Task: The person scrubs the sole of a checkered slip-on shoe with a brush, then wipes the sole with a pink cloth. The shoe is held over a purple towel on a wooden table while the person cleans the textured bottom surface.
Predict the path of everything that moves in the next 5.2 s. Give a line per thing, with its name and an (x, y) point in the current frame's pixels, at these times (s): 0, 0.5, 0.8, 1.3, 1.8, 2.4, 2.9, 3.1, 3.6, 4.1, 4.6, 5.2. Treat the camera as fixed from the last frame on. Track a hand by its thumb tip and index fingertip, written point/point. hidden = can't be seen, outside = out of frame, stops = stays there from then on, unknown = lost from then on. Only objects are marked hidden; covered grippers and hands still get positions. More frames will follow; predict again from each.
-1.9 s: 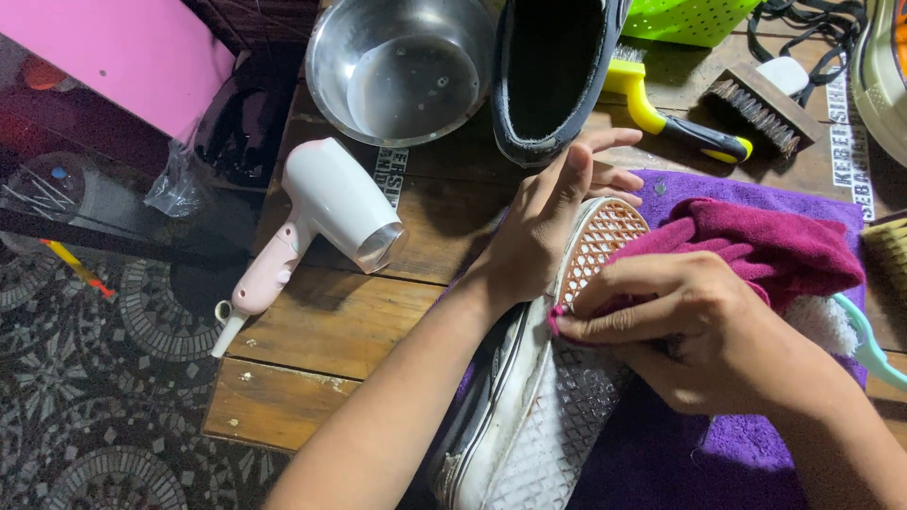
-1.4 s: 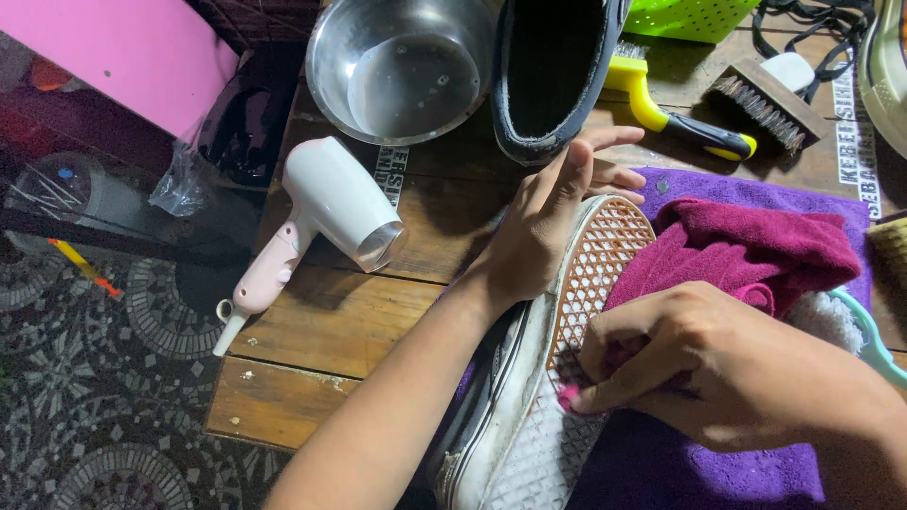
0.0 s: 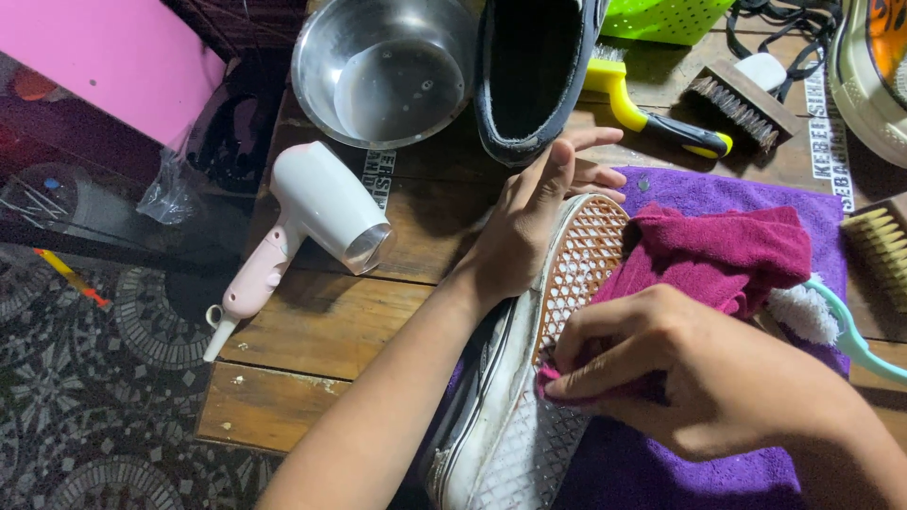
pink cloth: (694, 276) (676, 294) (667, 332) (656, 347) (656, 348) (655, 353) (679, 319) (684, 312) (690, 308) (681, 298) (674, 314) (702, 232)
slip-on shoe with brown waffle sole: (531, 366) (518, 378) (516, 395) (509, 399) (508, 402) (508, 403) (514, 403) (518, 401) (524, 394) (526, 390) (528, 379) (543, 351)
left hand: (554, 153)/(619, 138) (561, 159)/(621, 146) (571, 167)/(625, 153) (568, 168)/(622, 158) (566, 168)/(622, 161) (571, 170)/(621, 158) (573, 168)/(623, 156) (576, 165)/(625, 157) (573, 162)/(625, 157) (567, 156)/(623, 153) stops
right hand: (565, 397)/(534, 400) (534, 403)/(511, 395) (526, 474)/(511, 471) (528, 490)/(512, 457) outside/(480, 500) outside (645, 463)/(599, 434) (642, 412)/(603, 407) (619, 366)/(616, 337) (632, 372)/(604, 362) (661, 282)/(667, 245) (840, 132)/(711, 191)

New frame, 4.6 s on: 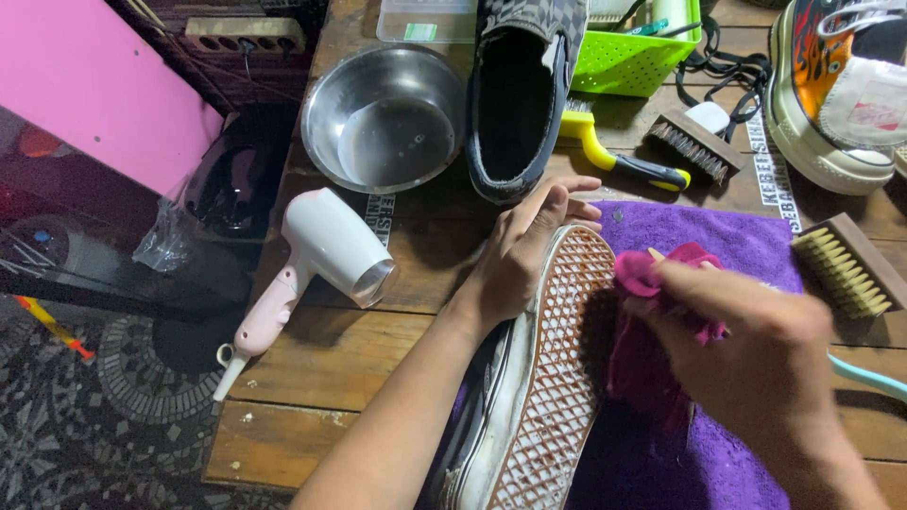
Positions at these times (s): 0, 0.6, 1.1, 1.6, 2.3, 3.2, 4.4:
pink cloth: (655, 326) (669, 250) (707, 212) (673, 218) (499, 131) (451, 128) (611, 308)
slip-on shoe with brown waffle sole: (531, 385) (543, 358) (559, 357) (558, 363) (472, 424) (472, 424) (543, 373)
left hand: (552, 190)/(598, 187) (548, 188)/(596, 182) (555, 188)/(598, 184) (561, 191)/(603, 187) (430, 176)/(423, 40) (411, 192)/(408, 119) (538, 245)/(525, 290)
right hand: (641, 298)/(643, 265) (762, 166)/(674, 216) (729, 146)/(725, 154) (627, 255)/(715, 150) (528, 152)/(511, 129) (453, 196)/(452, 107) (577, 311)/(611, 295)

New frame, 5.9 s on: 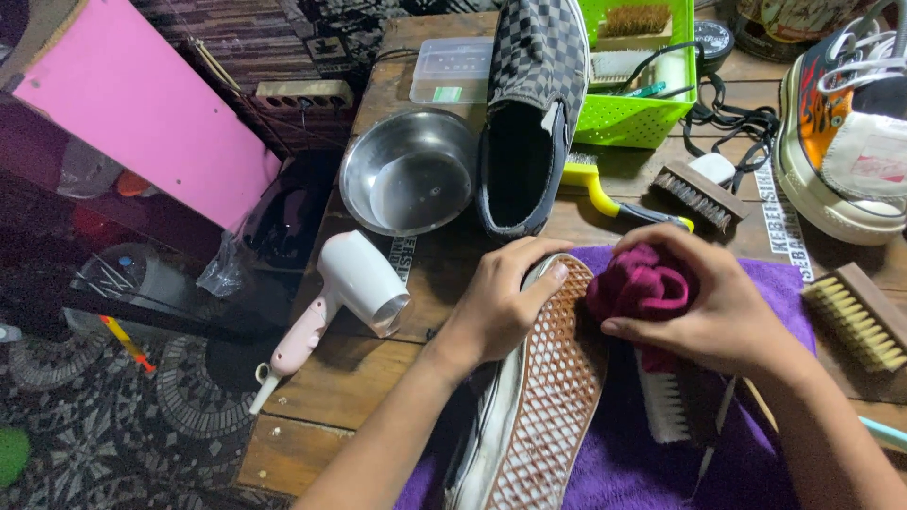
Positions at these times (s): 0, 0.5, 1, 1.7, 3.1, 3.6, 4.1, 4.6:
pink cloth: (641, 288) (622, 340) (610, 327) (611, 353) (579, 343) (598, 326) (589, 341) (582, 363)
slip-on shoe with brown waffle sole: (536, 399) (536, 353) (530, 344) (527, 352) (514, 375) (508, 378) stops
left hand: (562, 272)/(577, 250) (560, 261)/(585, 245) (552, 253)/(581, 244) (545, 252)/(578, 242) (529, 247)/(575, 242) stops
right hand: (609, 326)/(617, 258) (602, 354)/(573, 324) (589, 339)/(576, 312) (598, 357)/(576, 340) (566, 351)/(560, 350) (574, 336)/(568, 313) (564, 348)/(566, 345) (564, 356)/(559, 354)

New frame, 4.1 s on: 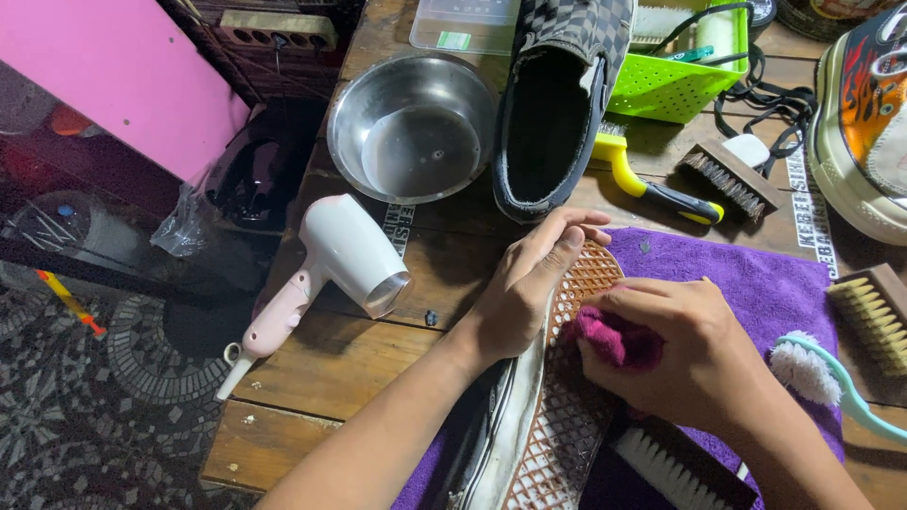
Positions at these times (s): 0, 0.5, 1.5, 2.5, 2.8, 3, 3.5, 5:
pink cloth: (616, 339) (610, 363) (606, 371) (604, 365) (608, 313) (602, 399) (601, 320) (611, 345)
left hand: (574, 232)/(609, 226) (568, 228)/(609, 226) (566, 228)/(609, 226) (569, 228)/(610, 226) (569, 231)/(611, 227) (567, 228)/(610, 225) (557, 231)/(610, 219) (556, 226)/(610, 220)
right hand: (587, 344)/(590, 341) (589, 354)/(584, 352) (579, 348)/(596, 352) (580, 371)/(585, 360) (587, 315)/(604, 319) (577, 378)/(577, 372) (578, 321)/(594, 325) (581, 335)/(583, 323)

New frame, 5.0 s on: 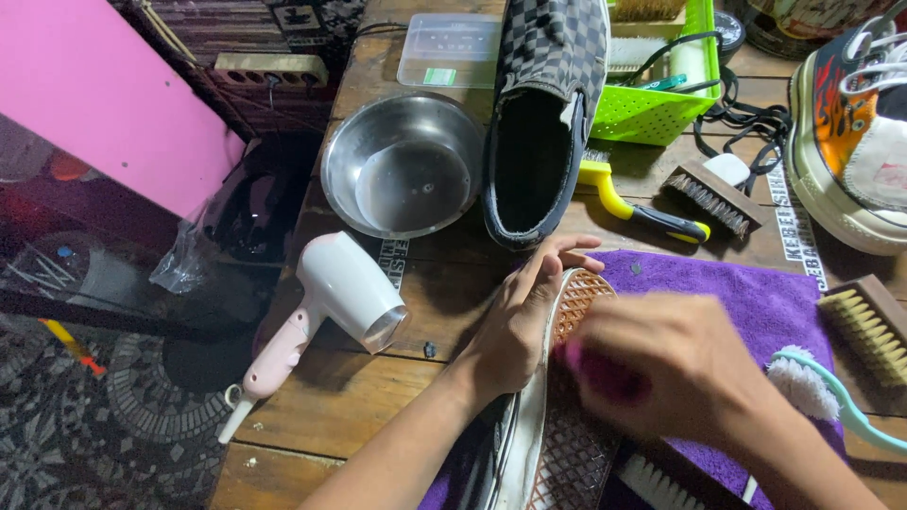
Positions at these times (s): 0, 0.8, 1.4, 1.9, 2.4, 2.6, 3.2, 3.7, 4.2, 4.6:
pink cloth: (607, 373) (624, 316) (619, 375) (608, 478) (620, 466) (629, 465) (633, 458) (640, 459) (642, 449) (638, 480)
left hand: (545, 261)/(599, 247) (554, 261)/(600, 249) (561, 267)/(599, 251) (589, 281)/(602, 251) stops
right hand: (576, 362)/(578, 351) (603, 321)/(605, 290) (594, 391)/(599, 392) (570, 463)/(589, 468) (576, 455)/(574, 453) (610, 468)/(616, 469) (607, 452)/(627, 453) (625, 473)/(626, 467) (617, 450)/(627, 458) (597, 471)/(617, 480)

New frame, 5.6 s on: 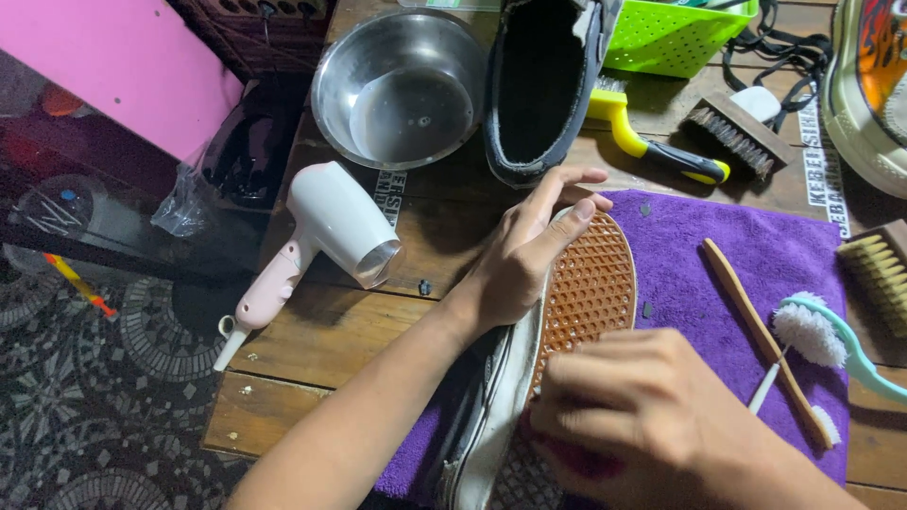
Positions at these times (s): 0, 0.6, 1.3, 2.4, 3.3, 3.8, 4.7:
pink cloth: (574, 450) (566, 453) (552, 469) (574, 441) (564, 451) (565, 443) (562, 473)
right hand: (532, 436)/(560, 437) (537, 434)/(557, 437) (535, 451)/(558, 449) (527, 437)/(565, 436) (526, 454)/(536, 449) (526, 461)/(509, 448) (516, 482)/(527, 456)

